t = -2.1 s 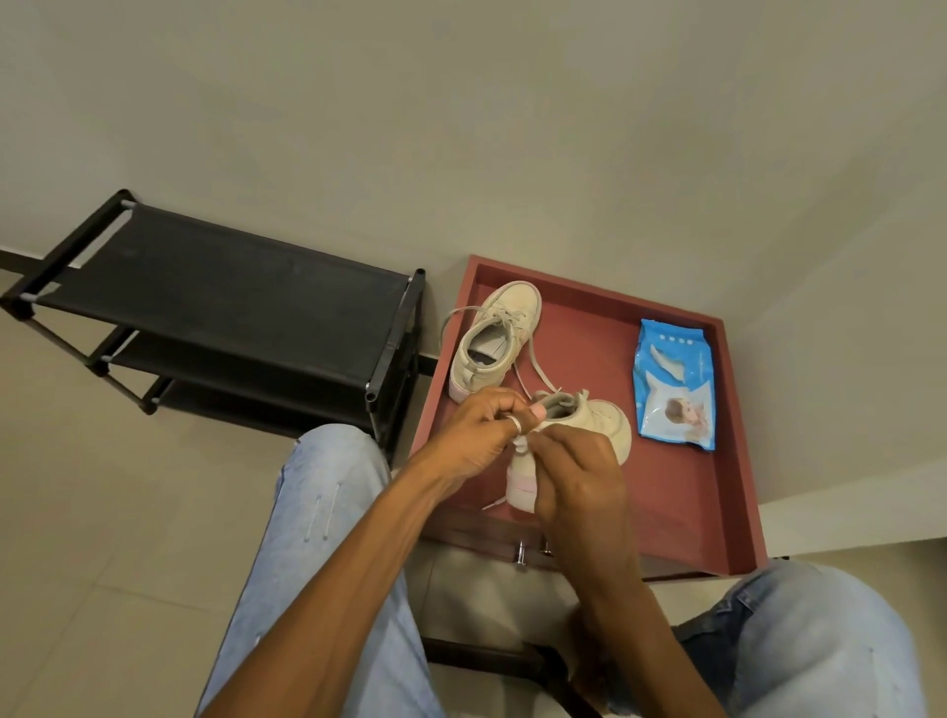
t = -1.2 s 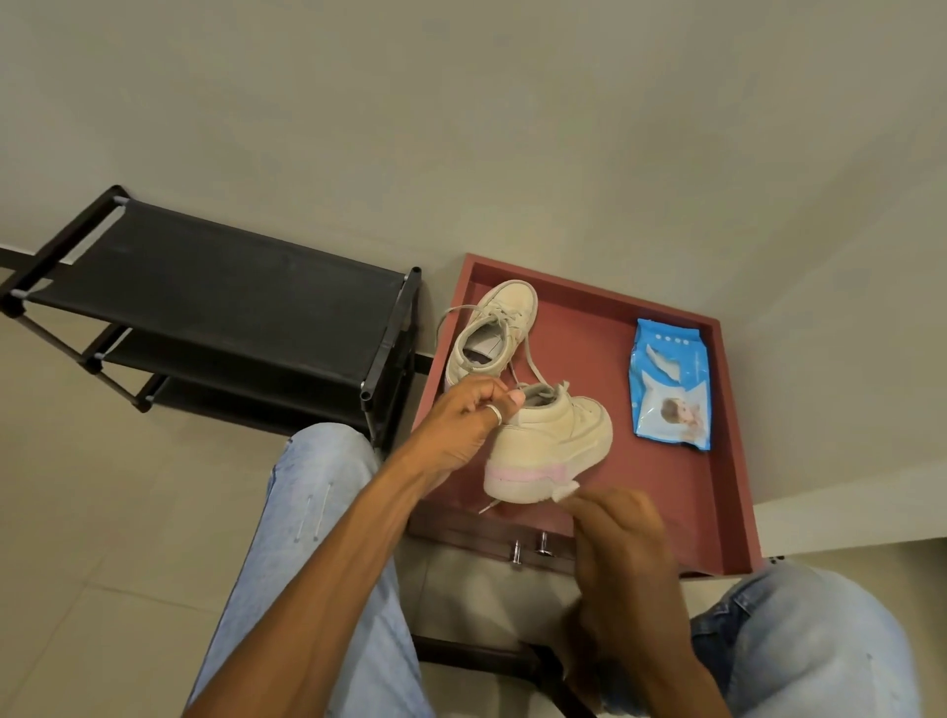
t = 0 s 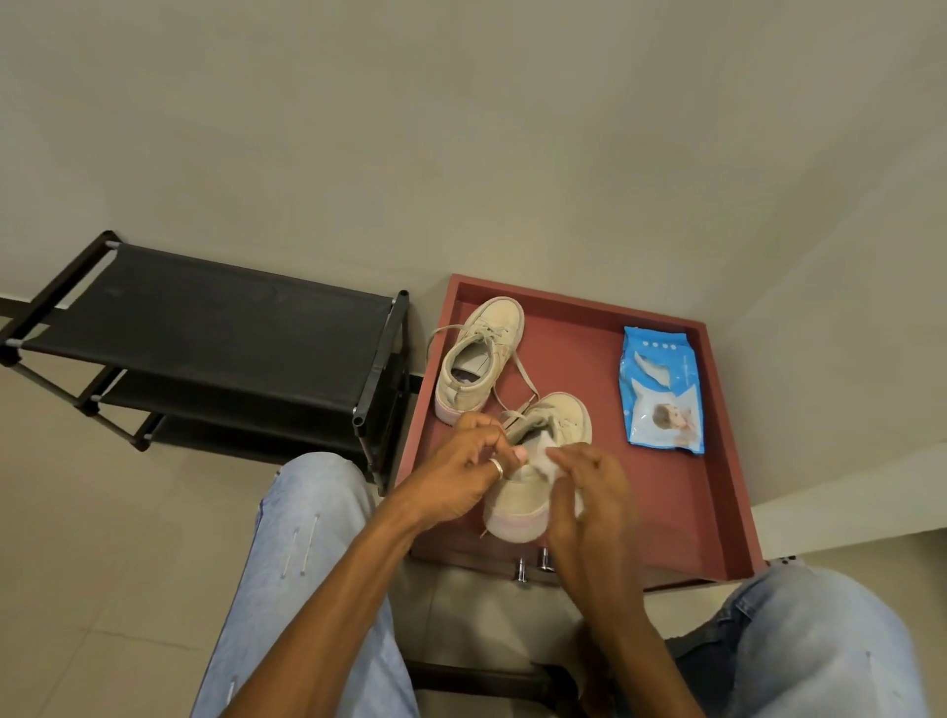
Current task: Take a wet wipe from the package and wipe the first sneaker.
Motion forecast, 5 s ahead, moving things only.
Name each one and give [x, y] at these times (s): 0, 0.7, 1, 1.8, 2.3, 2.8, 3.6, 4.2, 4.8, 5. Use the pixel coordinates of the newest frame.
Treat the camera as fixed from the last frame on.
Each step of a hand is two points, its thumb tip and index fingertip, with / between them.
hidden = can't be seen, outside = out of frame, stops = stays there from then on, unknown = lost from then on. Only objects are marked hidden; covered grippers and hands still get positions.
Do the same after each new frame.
cream sneaker with pink heel trim: [534, 468] [552, 460] [549, 461] [611, 461] [625, 439] [630, 482] [618, 475] [554, 487] [541, 484] [539, 484]
white wet wipe: [545, 456] hidden hidden hidden [725, 500] [737, 507] [756, 521] [681, 499] [594, 459] [534, 429]
left hand: [525, 452]/[515, 470] [533, 467]/[523, 486] [531, 455]/[526, 473] [552, 477]/[522, 402] [611, 515]/[602, 486] [547, 325]/[566, 338] [499, 386]/[515, 413] [514, 500]/[484, 443] [521, 521]/[484, 432] [520, 526]/[486, 432]
right hand: [565, 480]/[550, 454] [504, 512]/[527, 479] [504, 558]/[519, 544] [648, 510]/[657, 479] [663, 494]/[673, 468] [687, 499]/[698, 489] [723, 510]/[702, 488] [645, 518]/[631, 480] [588, 465]/[569, 441] [554, 439]/[548, 411]

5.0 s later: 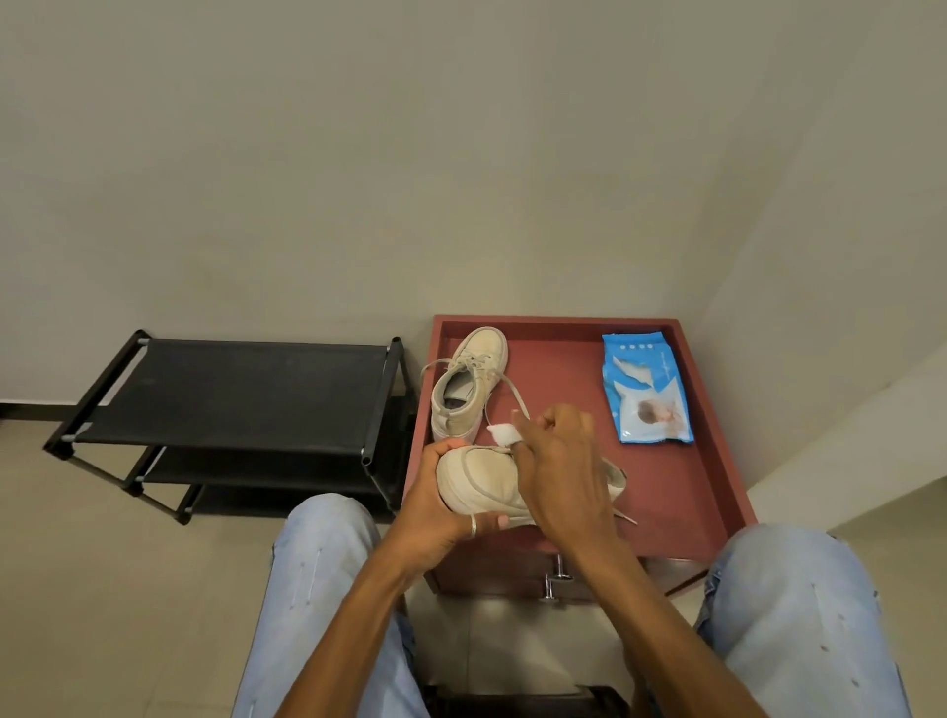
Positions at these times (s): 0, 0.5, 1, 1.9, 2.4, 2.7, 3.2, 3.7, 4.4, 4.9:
white wet wipe: [506, 435] [497, 437] [488, 438] [509, 470] [521, 489] [516, 500] [563, 478] [574, 462] [567, 479] [562, 491]
left hand: [508, 526]/[469, 446] [497, 531]/[466, 449] [489, 529]/[471, 449] [490, 529]/[472, 449] [500, 521]/[466, 446] [496, 517]/[462, 446] [496, 520]/[467, 459] [500, 518]/[468, 456] stops
right hand: [525, 442]/[517, 418] [516, 491]/[500, 472] [509, 451]/[492, 441] [514, 463]/[495, 456] [551, 508]/[526, 494] [534, 512]/[518, 498] [581, 500]/[562, 480] [596, 495]/[582, 475] [509, 500]/[499, 496] [571, 496]/[559, 479]

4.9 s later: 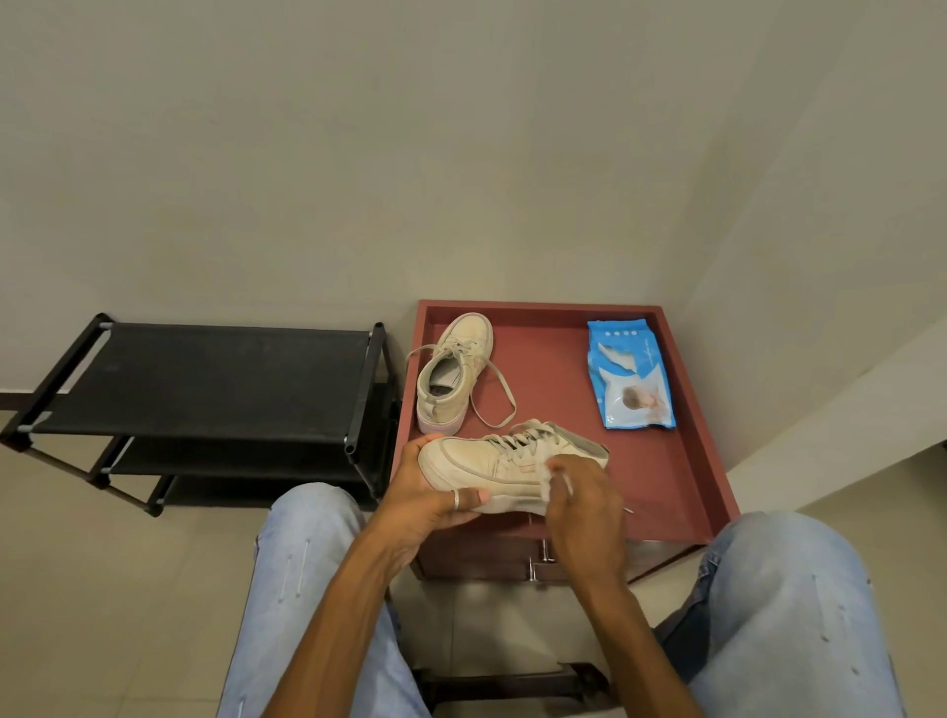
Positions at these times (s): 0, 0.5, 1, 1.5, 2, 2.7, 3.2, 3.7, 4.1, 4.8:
cream sneaker with pink heel trim: [512, 468] [513, 470] [509, 473] [512, 478] [512, 470] [510, 470] [511, 469] [510, 466] [520, 461] [531, 461]
white wet wipe: [552, 478] [573, 442] [542, 442] [604, 490] [602, 477] [580, 432] [601, 456] [576, 465] [533, 463] [444, 457]
left hand: [491, 501]/[455, 444] [493, 503]/[456, 445] [482, 505]/[449, 448] [478, 505]/[452, 450] [478, 499]/[449, 448] [481, 496]/[449, 445] [483, 496]/[449, 450] [485, 490]/[448, 450] [482, 504]/[449, 441] [469, 475]/[465, 445]
right hand: [561, 483]/[550, 466] [590, 479]/[582, 454] [560, 484]/[543, 465] [607, 473]/[593, 463] [608, 462]/[603, 446] [585, 457]/[574, 446] [604, 471]/[599, 455] [591, 491]/[574, 458] [482, 472]/[468, 454] [456, 460]/[448, 453]

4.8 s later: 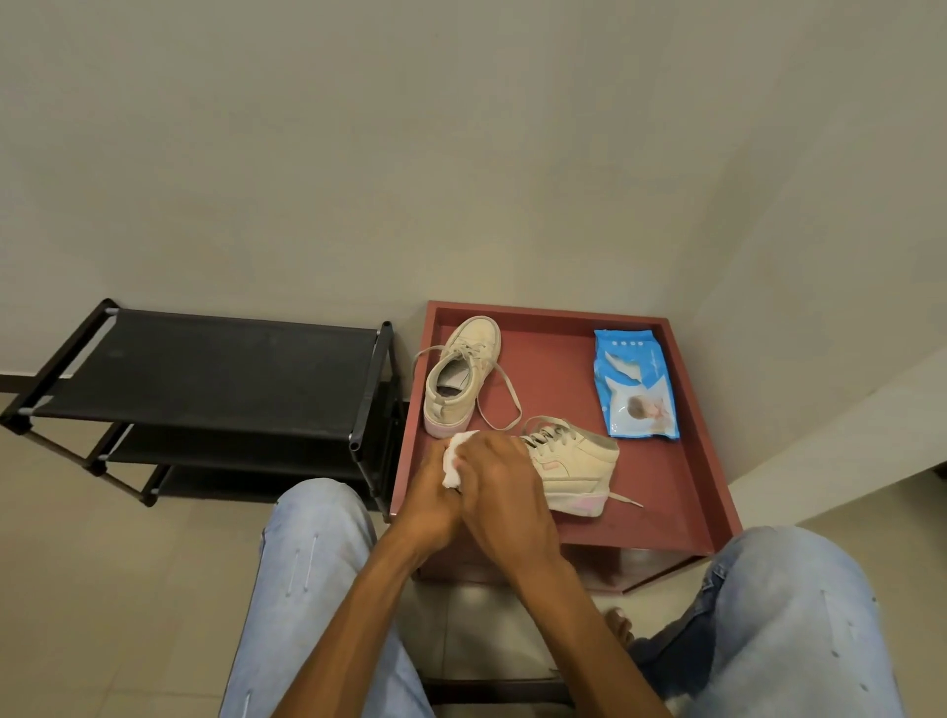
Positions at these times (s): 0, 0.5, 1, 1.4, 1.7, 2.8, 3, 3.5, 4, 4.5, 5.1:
white wet wipe: [454, 457] [487, 450] [489, 448] [568, 488] [509, 491] [571, 482] [604, 463] [599, 453] [596, 445] [602, 466] [526, 482]
left hand: [476, 476]/[474, 447] [495, 495]/[467, 446] [497, 503]/[474, 453] [504, 512]/[471, 456] stops
right hand: [467, 460]/[458, 454] [499, 479]/[487, 467] [507, 479]/[487, 460] [583, 498]/[569, 476] [520, 489]/[506, 478] [570, 474]/[562, 460] [607, 458]/[606, 449] [610, 456]/[602, 447] [604, 457]/[595, 446] [596, 502]/[599, 461] [505, 523]/[505, 489]

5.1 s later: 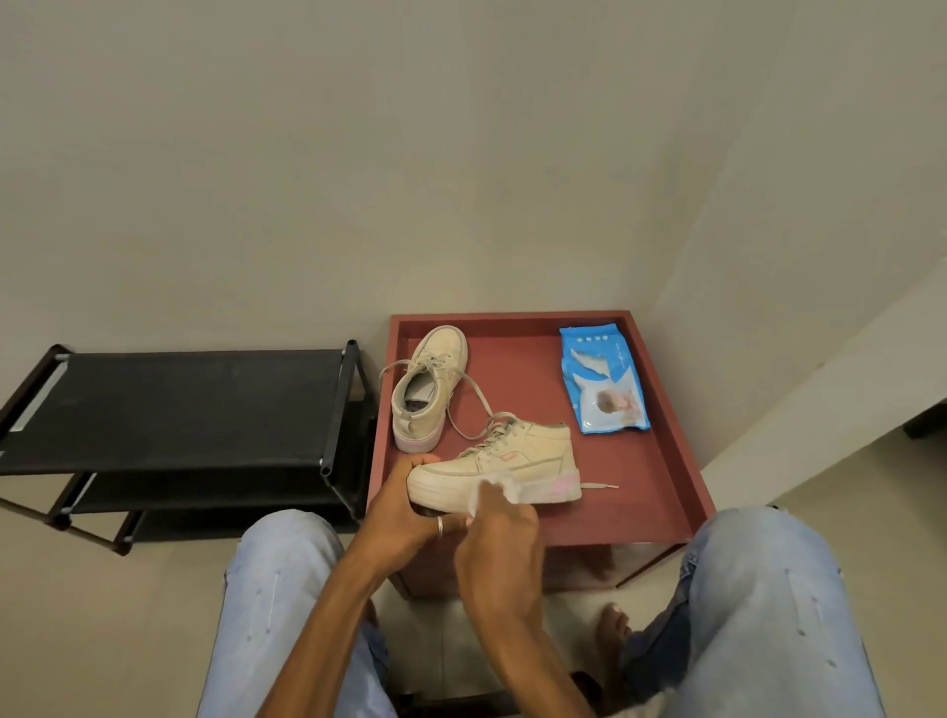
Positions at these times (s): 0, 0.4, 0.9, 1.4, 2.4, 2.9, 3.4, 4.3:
white wet wipe: [496, 490] [430, 481] [436, 481] [516, 501] [500, 496] [538, 483] [520, 469] [590, 482]
left hand: [470, 524]/[442, 467] [440, 496]/[451, 479] [454, 508]/[459, 479] [472, 519]/[452, 479] [457, 490]/[448, 470] [473, 496]/[429, 464] [470, 489]/[424, 463] [462, 496]/[423, 461]
right hand: [478, 534]/[475, 500] [428, 545]/[416, 498] [438, 559]/[431, 502] [518, 497]/[506, 479] [504, 497]/[494, 489] [534, 490]/[536, 473] [521, 496]/[515, 472] [591, 498]/[586, 481]

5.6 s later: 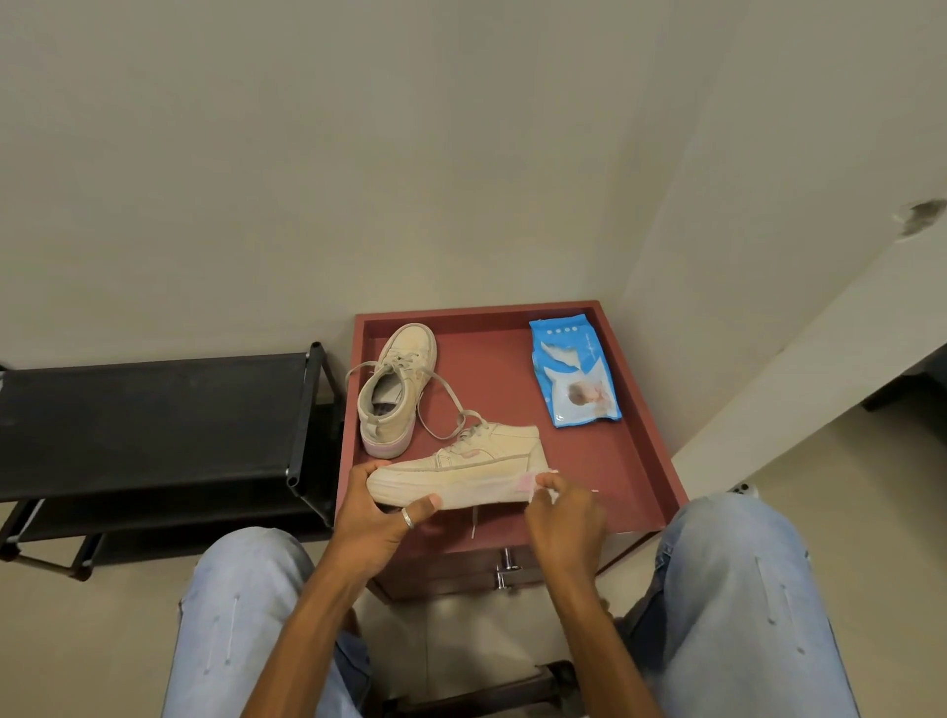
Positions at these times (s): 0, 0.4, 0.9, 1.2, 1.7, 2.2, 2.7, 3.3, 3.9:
cream sneaker with pink heel trim: [468, 468] [467, 466] [466, 466] [462, 450] [403, 426] [389, 416] [369, 415] [385, 422] [385, 419]
white wet wipe: [540, 487] [557, 485] [556, 480] [562, 489] [491, 472] [454, 398] [410, 417] [433, 421] [408, 476]
left hand: [434, 502]/[396, 468] [436, 501]/[393, 465] [434, 500]/[395, 464] [413, 475]/[382, 443] [396, 414]/[426, 400] [367, 395]/[409, 389] [343, 399]/[395, 395] [369, 401]/[414, 397] [365, 413]/[424, 416]
right hand: [550, 491]/[541, 475] [564, 485]/[546, 481] [560, 488]/[542, 478] [540, 435]/[529, 447] [439, 470]/[475, 415] [459, 402]/[447, 387] [432, 441]/[405, 431] [436, 424]/[425, 413] [395, 514]/[395, 498]

